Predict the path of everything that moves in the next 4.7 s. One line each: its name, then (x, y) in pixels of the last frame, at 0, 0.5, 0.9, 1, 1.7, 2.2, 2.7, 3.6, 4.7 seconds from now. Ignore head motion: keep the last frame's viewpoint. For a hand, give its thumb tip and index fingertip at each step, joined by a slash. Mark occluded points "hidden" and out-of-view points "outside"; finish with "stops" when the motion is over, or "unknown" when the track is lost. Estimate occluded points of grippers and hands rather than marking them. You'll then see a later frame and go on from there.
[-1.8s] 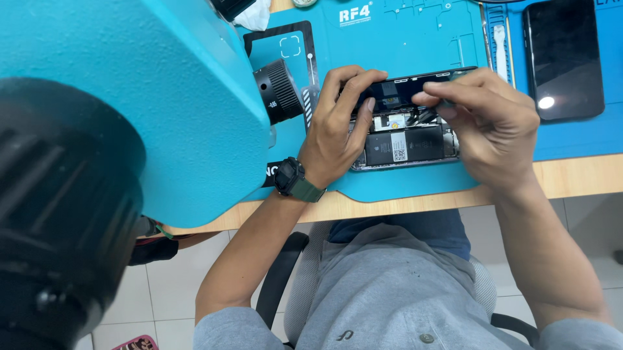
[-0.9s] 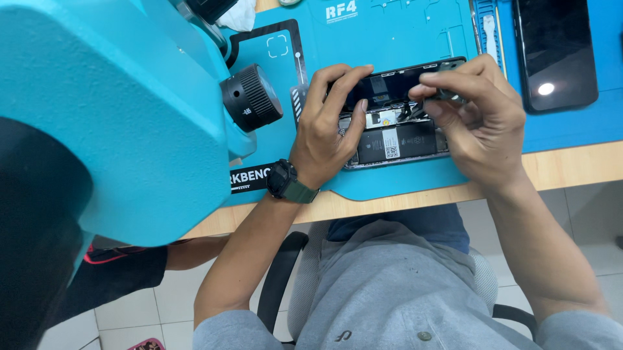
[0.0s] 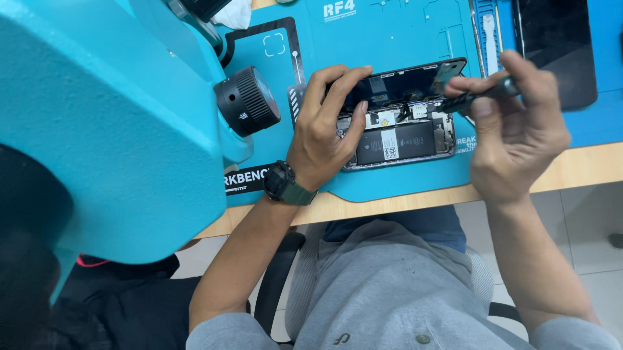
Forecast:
black precision screwdriver: (477, 96) (539, 103) (452, 120) (451, 119) (547, 117) (588, 145) (550, 136) (453, 115) (456, 115)
right hand: (485, 96)/(506, 62) (517, 110)/(531, 76) (452, 107)/(444, 111) (455, 107)/(444, 115) (532, 109)/(536, 106) (575, 143)/(568, 142) unknown

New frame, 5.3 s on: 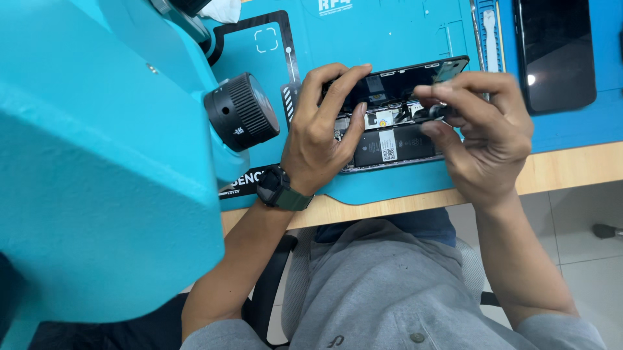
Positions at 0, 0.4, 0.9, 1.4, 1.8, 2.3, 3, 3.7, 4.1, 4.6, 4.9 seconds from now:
black precision screwdriver: (433, 113) (436, 113) (500, 92) (499, 91) (510, 98) (447, 122) (438, 119) (437, 120) (435, 121) (435, 125) (439, 119)
left hand: (360, 106)/(367, 73) (360, 107)/(366, 72) (360, 106)/(367, 72) (361, 106)/(366, 73) (361, 106)/(367, 72) (357, 103)/(366, 72) (348, 100)/(359, 76) stops
right hand: (427, 124)/(438, 96) (443, 110)/(447, 95) (533, 82)/(559, 65) (533, 79)/(556, 68) (540, 89)/(570, 73) (462, 123)/(480, 105) (454, 119)/(469, 103) (451, 119)/(465, 101) (450, 119)/(462, 100) (448, 124)/(458, 107) (435, 120)/(437, 105)

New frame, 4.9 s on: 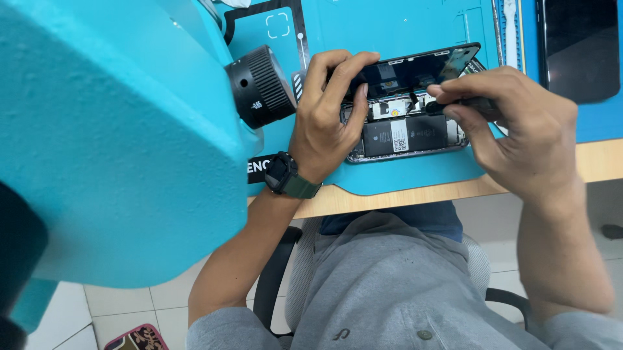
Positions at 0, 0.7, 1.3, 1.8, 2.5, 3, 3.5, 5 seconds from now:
black precision screwdriver: (454, 106) (438, 95) (432, 96) (427, 96) hidden hidden (444, 103) (494, 125)
left hand: (361, 87)/(374, 60) (359, 89)/(368, 64) (359, 90)/(366, 69) stops
right hand: (449, 107)/(452, 91) (429, 106)/(437, 97) (435, 118)/(438, 121) (420, 114)/(453, 110) (425, 111)/(436, 108) (434, 119)/(428, 99) (441, 120)/(445, 114) (484, 151)/(456, 112)

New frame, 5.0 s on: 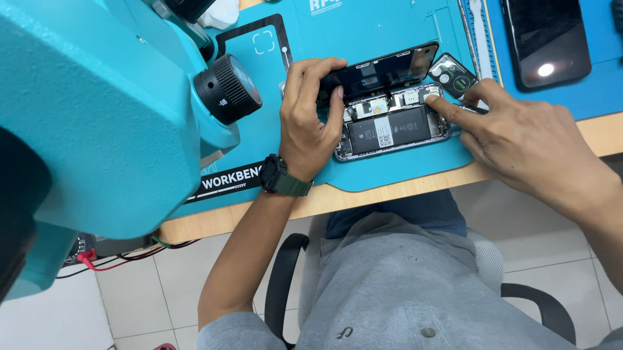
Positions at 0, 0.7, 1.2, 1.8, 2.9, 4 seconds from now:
black precision screwdriver: (475, 110) (467, 99) (433, 82) (432, 83) (411, 90) (488, 96)
right hand: (469, 136)/(437, 101) (462, 105)/(456, 93) (421, 94)/(432, 87) (424, 93)/(429, 87) (419, 102)/(413, 82) (485, 106)/(485, 100)

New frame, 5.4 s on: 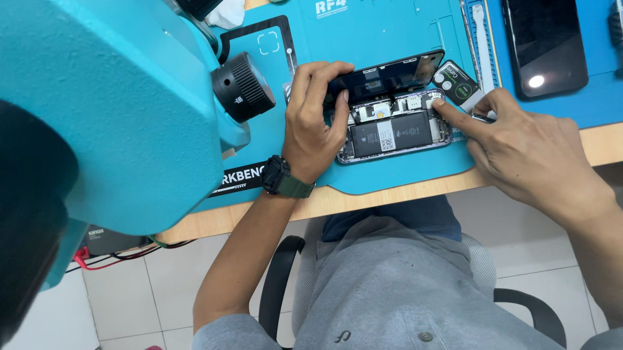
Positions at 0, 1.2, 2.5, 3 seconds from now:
black precision screwdriver: (484, 119) (409, 135) (524, 62) (458, 31)
left hand: (345, 94)/(350, 73) (346, 88)/(359, 63) (344, 89)/(349, 68) (345, 93)/(352, 70)
right hand: (473, 143)/(442, 105) (423, 104)/(424, 119) (506, 70)/(506, 67) (441, 47)/(449, 37)

